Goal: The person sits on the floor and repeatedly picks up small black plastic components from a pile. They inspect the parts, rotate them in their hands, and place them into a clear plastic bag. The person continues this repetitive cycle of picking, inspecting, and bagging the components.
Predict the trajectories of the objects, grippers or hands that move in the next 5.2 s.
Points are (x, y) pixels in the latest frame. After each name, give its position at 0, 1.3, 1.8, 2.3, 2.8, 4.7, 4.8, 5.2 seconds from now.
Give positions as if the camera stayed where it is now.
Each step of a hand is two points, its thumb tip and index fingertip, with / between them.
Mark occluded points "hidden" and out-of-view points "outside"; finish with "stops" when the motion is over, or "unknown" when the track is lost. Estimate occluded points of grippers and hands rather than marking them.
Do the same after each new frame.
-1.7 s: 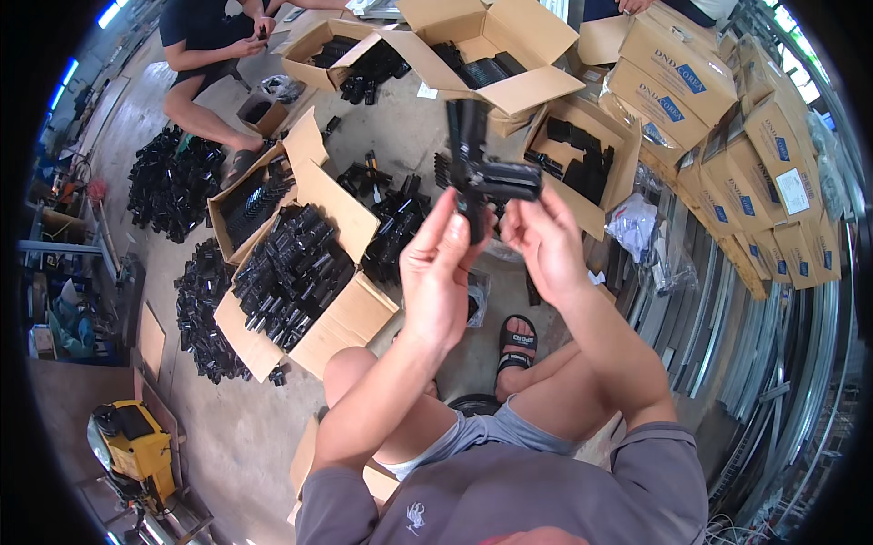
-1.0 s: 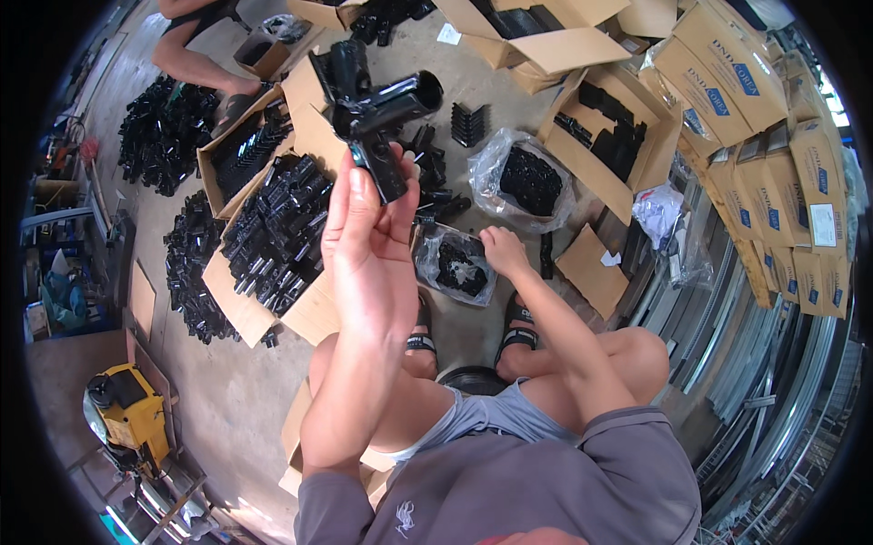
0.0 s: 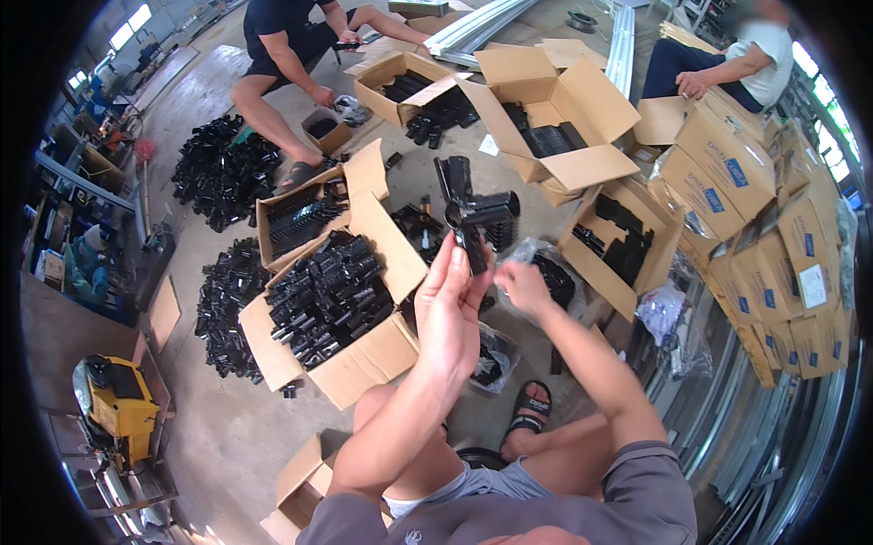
black multi-way pipe connector: (469, 211) (517, 216) (534, 220) (534, 223) (539, 225) stops
left hand: (458, 255)/(458, 231) (512, 271)/(490, 233) (521, 273)/(505, 238) stops
right hand: (499, 278)/(502, 276) (536, 267)/(536, 248) (557, 262)/(549, 248) (552, 262)/(550, 250) (554, 265)/(547, 253) (550, 261)/(549, 253) stops

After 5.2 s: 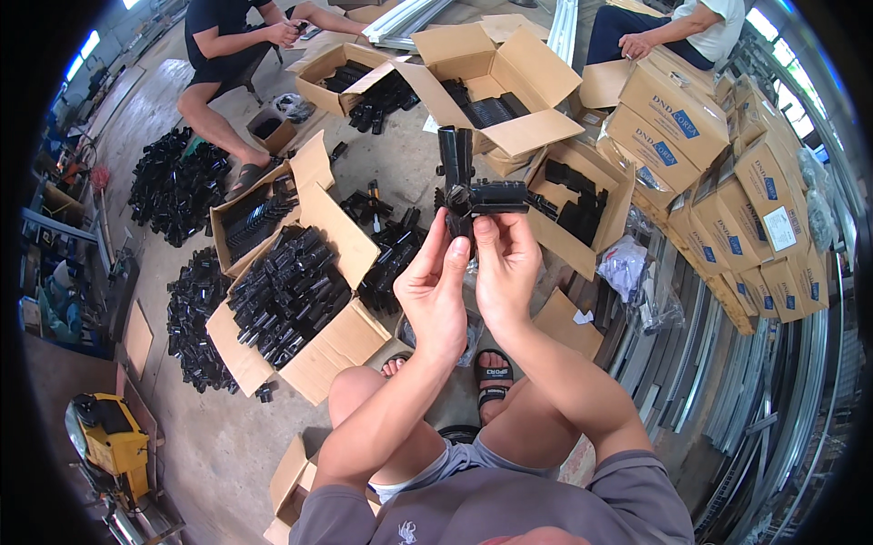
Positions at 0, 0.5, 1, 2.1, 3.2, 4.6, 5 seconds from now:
black multi-way pipe connector: (467, 192) (466, 190) (466, 190) (469, 189) (473, 211) (449, 255) (447, 252)
left hand: (462, 241)/(440, 210) (462, 240)/(439, 211) (459, 239)/(440, 210) (465, 238)/(446, 210) (462, 258)/(443, 225) (428, 248)/(451, 227) (426, 249)/(452, 237)
right hand: (482, 216)/(481, 210) (478, 212)/(481, 212) (475, 220)/(475, 213) (485, 222)/(486, 210) (521, 210)/(507, 195) (447, 301)/(478, 256) (441, 305)/(476, 251)

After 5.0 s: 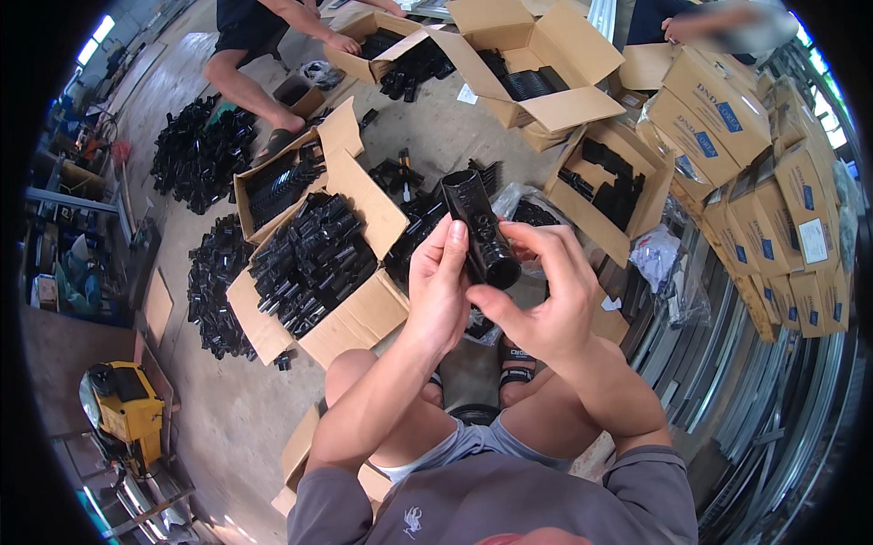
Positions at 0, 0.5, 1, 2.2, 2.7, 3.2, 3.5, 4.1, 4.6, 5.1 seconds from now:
left hand: (458, 225)/(486, 213) (473, 234)/(447, 192) (527, 382)/(517, 375) (503, 385)/(510, 370) (507, 384)/(509, 363) (504, 371)/(511, 340) (514, 365)/(523, 333) (516, 356)/(521, 319) (482, 231)/(464, 193) (509, 245)/(511, 226)
right hand: (472, 287)/(512, 231) (492, 250)/(503, 223) (479, 217)/(497, 214) (560, 245)/(555, 240) (527, 297)/(533, 297) (510, 226)/(513, 229) (487, 196)/(486, 194) (481, 209)/(485, 202) (490, 211)/(482, 213) (503, 202)/(501, 187)

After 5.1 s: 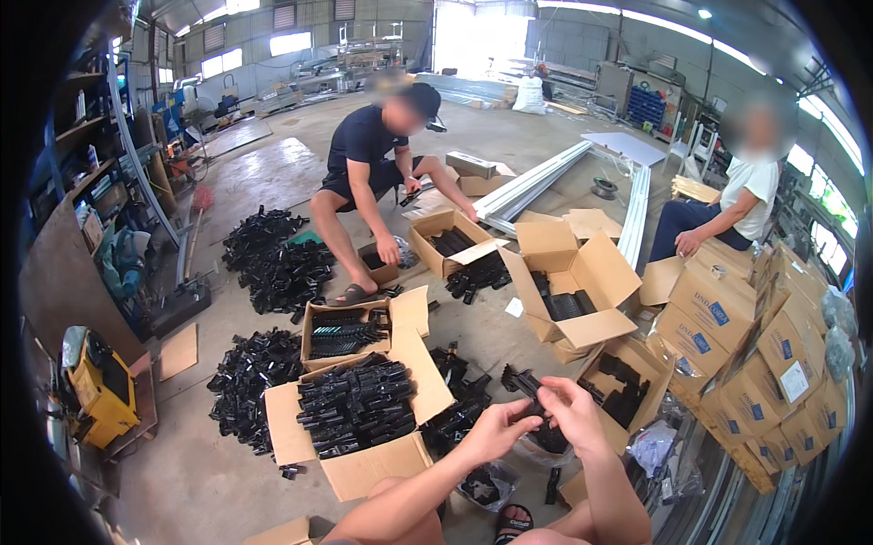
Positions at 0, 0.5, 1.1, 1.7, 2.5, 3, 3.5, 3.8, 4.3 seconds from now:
black T-shaped pipe clamp: (529, 395) (549, 416) (546, 421) (554, 414) (546, 411) (534, 407) (479, 416) (486, 414) (490, 411)
left hand: (541, 422)/(544, 411) (554, 446)/(557, 437) (536, 426)/(545, 422) (543, 427)/(549, 421) (547, 429)/(547, 419) (530, 424)/(527, 414) (475, 427)/(471, 403) (479, 428)/(476, 403) (490, 426)/(489, 400)
right hand: (543, 393)/(542, 384) (553, 416)/(553, 405) (556, 415)/(556, 396) (562, 416)/(566, 406) (557, 412)/(566, 407) (559, 417)/(565, 386) (561, 441)/(558, 438) (540, 419)/(544, 416) (542, 425)/(544, 423)

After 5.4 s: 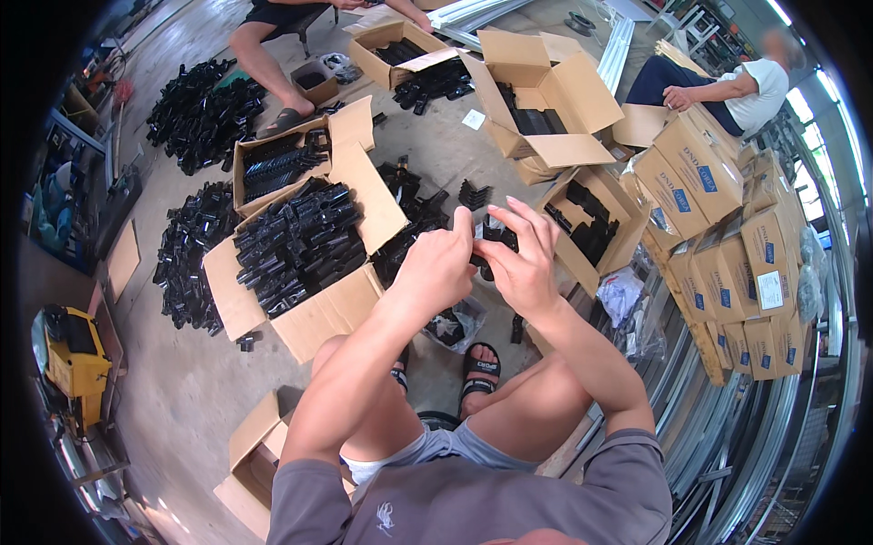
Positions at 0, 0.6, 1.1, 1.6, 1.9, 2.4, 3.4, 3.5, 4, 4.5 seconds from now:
black T-shaped pipe clamp: (484, 245) (475, 227) (491, 224) (495, 229) (502, 235) (445, 168) (446, 166) (453, 162) (486, 186) (510, 205)
left hand: (466, 268)/(460, 234) (466, 258)/(460, 226) (483, 247)/(471, 221) (489, 250)/(482, 227) (491, 251)/(487, 226) (436, 185)/(438, 173) (440, 188)/(448, 171) (439, 188)/(445, 170) (473, 211)/(465, 194) (501, 236)/(484, 210)
right hand: (486, 249)/(484, 243) (530, 234)/(528, 222) (504, 243)/(497, 227) (512, 243)/(510, 222) (511, 239)/(509, 222) (499, 181)/(474, 191) (446, 327)/(446, 320) (450, 316)/(448, 310) (517, 207)/(521, 191) (529, 222)/(531, 209)

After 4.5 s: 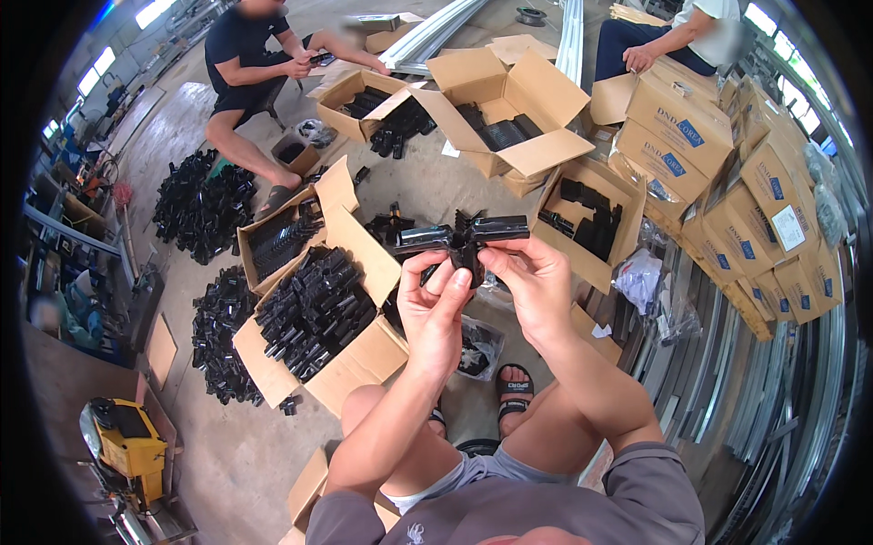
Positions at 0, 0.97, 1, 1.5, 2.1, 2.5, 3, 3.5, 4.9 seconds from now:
black T-shaped pipe clamp: (462, 243) (468, 248) (468, 248) (468, 249) (470, 249) (472, 250) (471, 249) (438, 262) (459, 259)
left hand: (461, 276)/(441, 254) (467, 278)/(446, 258) (467, 278)/(446, 258) (467, 280)/(444, 259) (469, 281)/(446, 259) (470, 282)/(447, 259) (469, 281)/(447, 259) (410, 278)/(436, 247) (456, 288)/(439, 256)
right hand: (485, 254)/(485, 240) (489, 258)/(489, 245) (489, 259)/(489, 245) (487, 262)/(491, 248) (492, 261)/(492, 244) (494, 260)/(493, 247) (493, 262)/(492, 248) (549, 233)/(549, 244) (525, 373)/(532, 371)

